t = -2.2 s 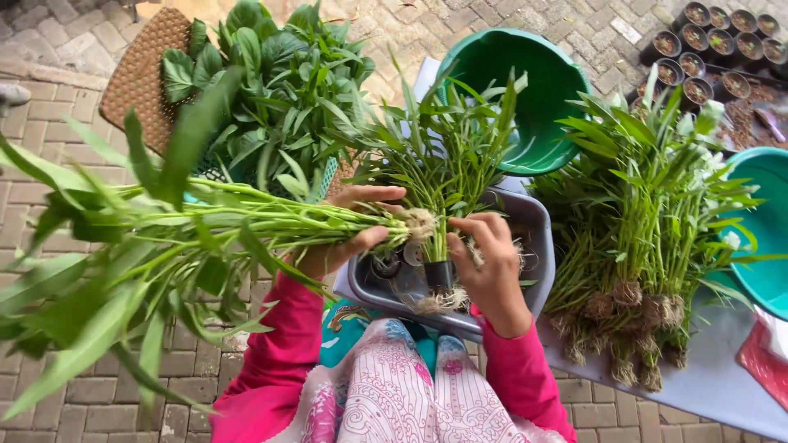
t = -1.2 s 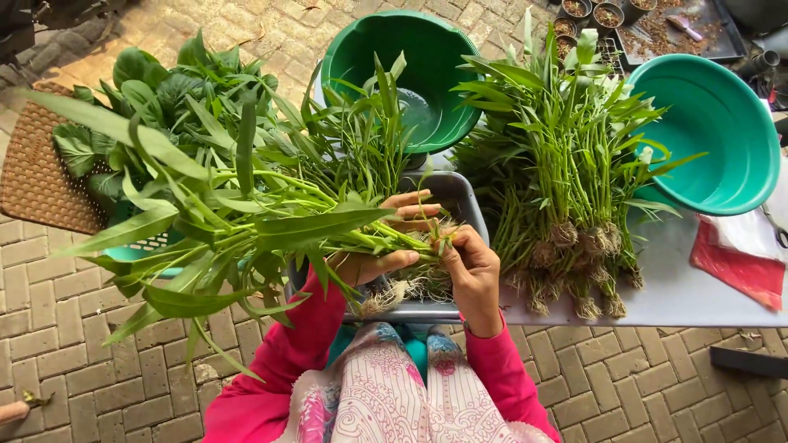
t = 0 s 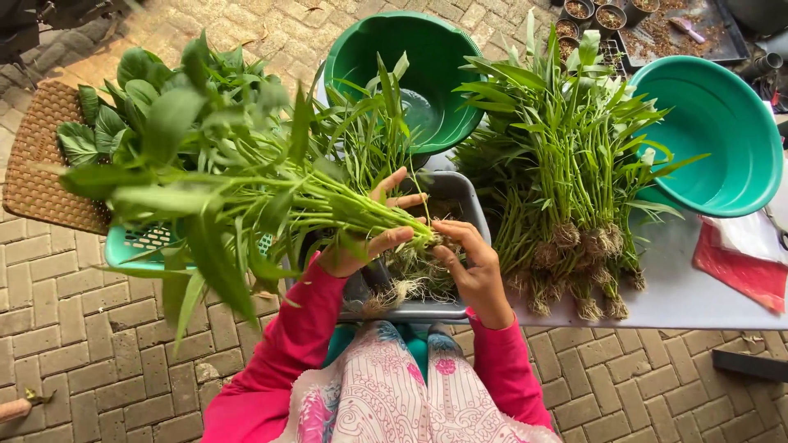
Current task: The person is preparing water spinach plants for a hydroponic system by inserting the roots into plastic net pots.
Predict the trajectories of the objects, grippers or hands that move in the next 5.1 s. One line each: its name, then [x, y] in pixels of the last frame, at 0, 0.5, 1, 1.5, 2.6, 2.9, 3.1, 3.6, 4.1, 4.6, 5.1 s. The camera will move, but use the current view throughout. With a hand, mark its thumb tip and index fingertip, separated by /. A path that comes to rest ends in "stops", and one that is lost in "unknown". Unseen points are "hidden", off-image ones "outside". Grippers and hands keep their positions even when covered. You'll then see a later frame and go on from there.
water spinach bunch with bare root ball: [271, 197] [295, 170] [301, 161] [327, 150] [388, 132] [403, 122] [404, 121] [387, 122] [397, 126] [400, 132] [395, 133]
left hand: [408, 233]/[405, 174] [410, 219]/[417, 200] [399, 211]/[405, 198] [402, 205]/[405, 194] [429, 222]/[425, 200] [425, 224]/[420, 193] [429, 227]/[420, 199] [424, 222]/[414, 198] [426, 228]/[425, 204] [419, 224]/[425, 207] [416, 225]/[420, 208]
right hand: [436, 251]/[437, 225] [438, 245]/[439, 230] [452, 233]/[452, 232] [432, 248]/[447, 216] [454, 219]/[451, 192] [425, 193]/[425, 177] [427, 198]/[429, 184] [453, 209]/[456, 205] [432, 210]/[445, 192] [444, 204]/[447, 186] [436, 220]/[436, 214]

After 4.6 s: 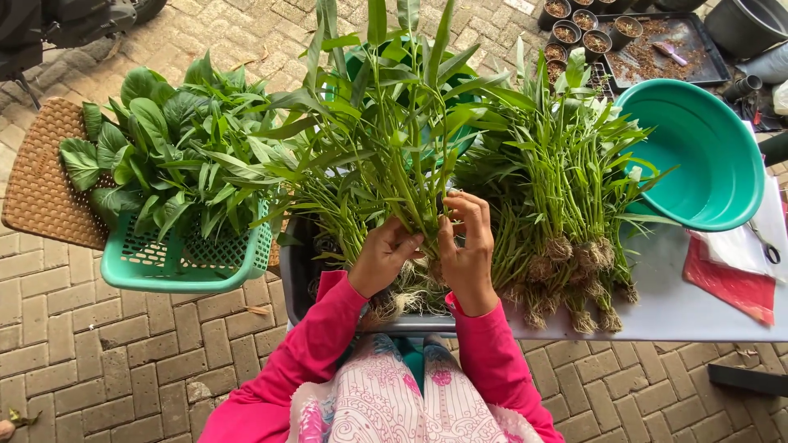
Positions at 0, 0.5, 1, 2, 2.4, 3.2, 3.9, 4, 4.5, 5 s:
water spinach bunch with bare root ball: [400, 148] [396, 149] [366, 148] [356, 148] [380, 142] [443, 143] [419, 148] [423, 147] [441, 187] [453, 193]
left hand: [419, 237]/[425, 220] [417, 238]/[420, 221] [391, 224]/[396, 210] [383, 221]/[397, 199] [396, 235]/[403, 209] [428, 260]/[431, 195] [464, 226]/[464, 212] [465, 229]/[464, 214] [488, 250]/[473, 230] [491, 263]/[481, 247]
right hand: [444, 218]/[447, 200] [436, 233]/[437, 227] [453, 244]/[452, 236] [450, 246]/[454, 248] [424, 253]/[418, 234] [469, 253]/[441, 255] [475, 257]/[448, 262] [478, 256]/[453, 254] [497, 202]/[487, 186] [476, 206]/[476, 181]

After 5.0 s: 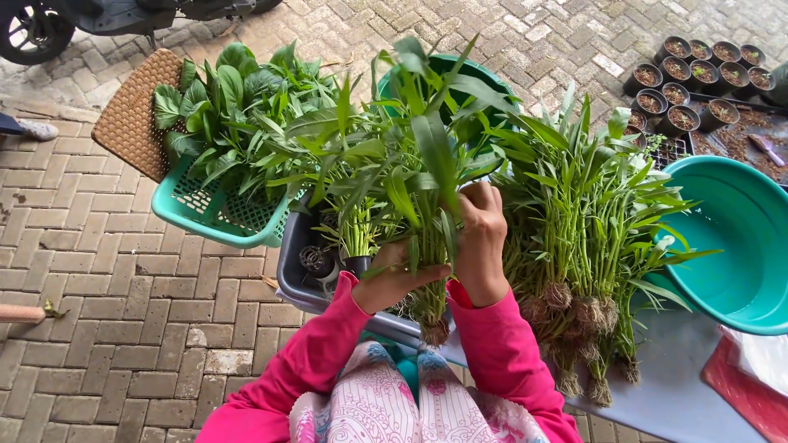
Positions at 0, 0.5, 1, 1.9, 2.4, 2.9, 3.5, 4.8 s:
water spinach bunch with bare root ball: [425, 197] [410, 197] [398, 197] [373, 190] [377, 185] [356, 164] [347, 141] [397, 125]
left hand: [445, 272]/[444, 256] [435, 270]/[439, 249] [427, 271]/[430, 251] [407, 265]/[406, 243] [401, 262]/[400, 249] [384, 230]/[393, 214] [400, 214]/[401, 196] [384, 207]/[394, 174]
right hand: [442, 214]/[445, 189] [435, 207]/[440, 194] [436, 197]/[435, 186] [435, 205]/[441, 196] [469, 200]/[472, 197] [447, 262]/[455, 265] [424, 250]/[428, 235] [473, 247]/[415, 232]

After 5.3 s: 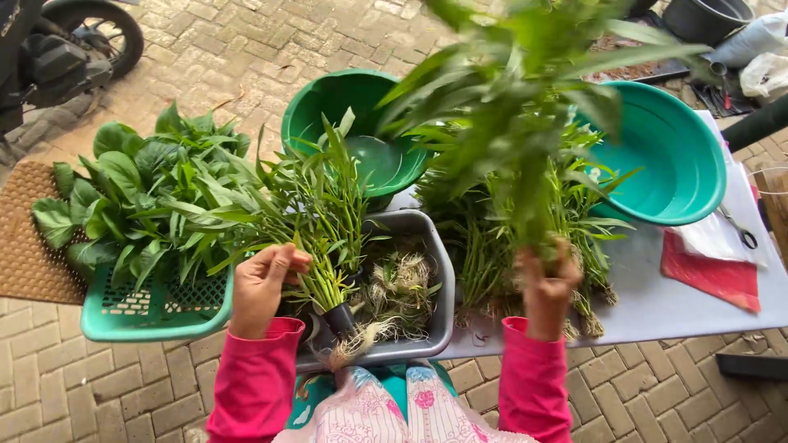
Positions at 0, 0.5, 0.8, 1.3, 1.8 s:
water spinach bunch with bare root ball: [529, 141] [528, 189] [513, 211] stops
water spinach plant in black net pot: [305, 240] [305, 240] [305, 240] [271, 254] [299, 212]
left hand: [291, 249]/[305, 257] [286, 268]/[284, 290] [286, 281]/[289, 289] [283, 287]/[284, 290] [333, 297]/[322, 253]
right hand: [529, 246]/[534, 235] [544, 243]/[579, 225] [388, 283]/[390, 265] [350, 322]/[343, 282] [361, 311]/[359, 258]

